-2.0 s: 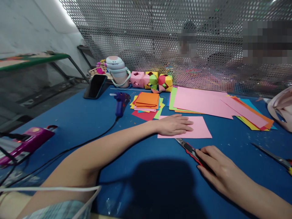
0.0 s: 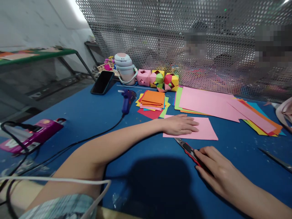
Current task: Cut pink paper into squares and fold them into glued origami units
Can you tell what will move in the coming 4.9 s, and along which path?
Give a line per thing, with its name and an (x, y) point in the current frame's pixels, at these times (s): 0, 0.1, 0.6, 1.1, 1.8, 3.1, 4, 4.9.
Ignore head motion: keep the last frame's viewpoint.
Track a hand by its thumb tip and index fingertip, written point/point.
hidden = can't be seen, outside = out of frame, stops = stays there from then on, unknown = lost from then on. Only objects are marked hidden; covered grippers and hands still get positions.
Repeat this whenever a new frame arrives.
red and black utility knife: (191, 152) (190, 152) (188, 152) (186, 152) (183, 152) (232, 114) (253, 141) (255, 144)
right hand: (200, 165)/(190, 155) (199, 166)/(189, 154) (196, 166)/(188, 155) (194, 166)/(186, 155) (192, 165)/(183, 155) (231, 122)/(228, 116) (239, 137)/(242, 136) (206, 132)/(203, 130)

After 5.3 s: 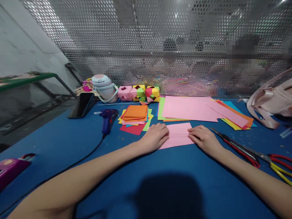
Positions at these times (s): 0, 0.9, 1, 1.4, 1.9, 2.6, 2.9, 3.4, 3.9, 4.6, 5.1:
pink paper sheet: (173, 136) (174, 132) (173, 130) (176, 131) (173, 133) (175, 138) (175, 136) (175, 138) (175, 137) (184, 130) (173, 147)
pink paper sheet: hidden hidden hidden hidden hidden hidden hidden hidden (178, 145) (177, 161) (177, 161)
left hand: (170, 136)/(167, 137) (171, 140)/(169, 142) (170, 137)/(169, 141) (168, 135)/(165, 139) (168, 142)/(168, 145) (173, 146)/(171, 133) (174, 145)/(171, 133) (173, 146)/(172, 134) (168, 135)/(172, 131) (172, 136)/(170, 137) (168, 134)/(171, 130)
right hand: (190, 135)/(188, 136) (188, 139)/(187, 134) (189, 137)/(186, 134) (195, 129)/(192, 126) (197, 127)/(194, 129) (196, 134)/(192, 129) (196, 133)/(191, 128) (196, 134)/(191, 130) (195, 137)/(190, 129) (199, 129)/(199, 128) (187, 157)/(178, 155)

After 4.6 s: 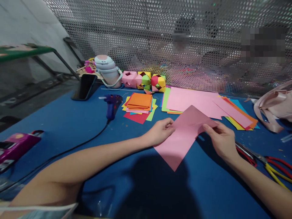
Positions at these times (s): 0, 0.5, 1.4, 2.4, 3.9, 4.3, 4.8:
pink paper sheet: (188, 125) (174, 140) (175, 137) (184, 133) (181, 126) (182, 125) (183, 129)
left hand: (175, 129)/(173, 130) (171, 127)/(175, 123) (171, 132)/(176, 121) (171, 132)/(171, 133) (171, 132)/(167, 128) (173, 136)/(174, 134) (172, 133)/(170, 135)
right hand: (204, 125)/(203, 124) (188, 150)/(179, 148) (190, 149)/(181, 139) (194, 131)/(195, 137) (190, 137)/(189, 146) (191, 137)/(192, 148) (187, 142)/(185, 149)

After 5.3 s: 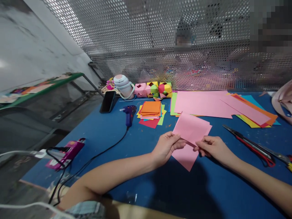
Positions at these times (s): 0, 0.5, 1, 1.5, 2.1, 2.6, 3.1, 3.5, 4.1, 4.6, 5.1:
pink paper sheet: (191, 130) (191, 130) (192, 130) (192, 131) (188, 131) (184, 131) (183, 130) (183, 131) (182, 132) stops
left hand: (182, 134)/(180, 137) (182, 134)/(180, 136) (184, 136)/(181, 137) (184, 136)/(180, 138) (180, 133)/(173, 136) (176, 132)/(170, 133) (177, 132)/(176, 135) (174, 136)/(174, 131) (173, 138)/(172, 141) (178, 153)/(179, 141) (181, 155)/(177, 141)
right hand: (195, 141)/(196, 150) (194, 142)/(199, 151) (194, 142)/(196, 151) (194, 142)/(198, 152) (192, 149)/(191, 155) (196, 138)/(189, 131) (172, 151)/(170, 130) (178, 138)/(172, 127) (181, 138)/(173, 125) (171, 153)/(167, 134) (175, 140)/(177, 127)

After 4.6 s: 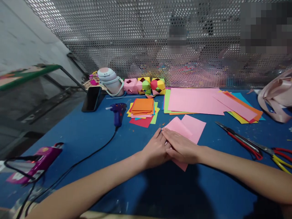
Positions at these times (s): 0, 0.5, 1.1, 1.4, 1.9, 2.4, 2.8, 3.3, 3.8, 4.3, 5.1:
pink paper sheet: (177, 131) (177, 132) (178, 134) (180, 134) (176, 134) (177, 134) (178, 133) (177, 135) (176, 134) (181, 150) (165, 145)
pink paper sheet: (193, 131) (193, 131) (193, 131) (193, 131) (193, 131) (193, 131) (193, 131) (193, 131) (185, 149) (182, 128) (180, 110)
left hand: (172, 152)/(173, 140) (176, 154)/(171, 140) (176, 154)/(174, 138) (176, 157)/(177, 140) (175, 159)/(179, 142) (176, 159)/(179, 141) (176, 159)/(179, 141) (172, 143)/(171, 137) (165, 136)/(168, 135) (168, 147)/(172, 145) (156, 138)/(168, 133)
right hand: (165, 153)/(161, 133) (169, 139)/(171, 125) (188, 148)/(186, 129) (192, 150)/(190, 131) (169, 134)/(170, 120) (177, 141)/(178, 124) (188, 154)/(186, 133) (186, 133)/(183, 123) (188, 126)/(184, 119) (193, 123)/(187, 116) (228, 130)/(226, 122)

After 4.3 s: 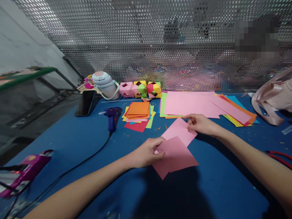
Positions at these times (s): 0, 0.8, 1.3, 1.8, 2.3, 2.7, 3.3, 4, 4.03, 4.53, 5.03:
red and black utility knife: (228, 136) (228, 134) (227, 138) (212, 139) (187, 133) (186, 134) (183, 132) (181, 134) (180, 135) (191, 147) (191, 150)
pink paper sheet: (177, 155) (160, 151) (159, 148) (159, 148) (159, 147) (159, 147) (159, 151) (160, 154) stops
pink paper sheet: (178, 133) (176, 113) stops
left hand: (163, 152)/(167, 151) (151, 143)/(164, 137) (154, 134)/(165, 130) (153, 135)/(161, 132) (154, 135)/(161, 132) (154, 135)/(159, 135) (160, 133)/(161, 136) (161, 136)/(163, 139) (161, 136)/(163, 139) (165, 149)/(171, 146) unknown
right hand: (189, 127)/(183, 120) (223, 133)/(222, 125) (234, 146)/(233, 141) (222, 147)/(221, 141) (195, 139)/(190, 133) (194, 140)/(189, 133) (192, 137)/(185, 132) (189, 138)/(181, 132) (189, 139)/(181, 133) (202, 151)/(192, 146) (204, 154)/(194, 151)

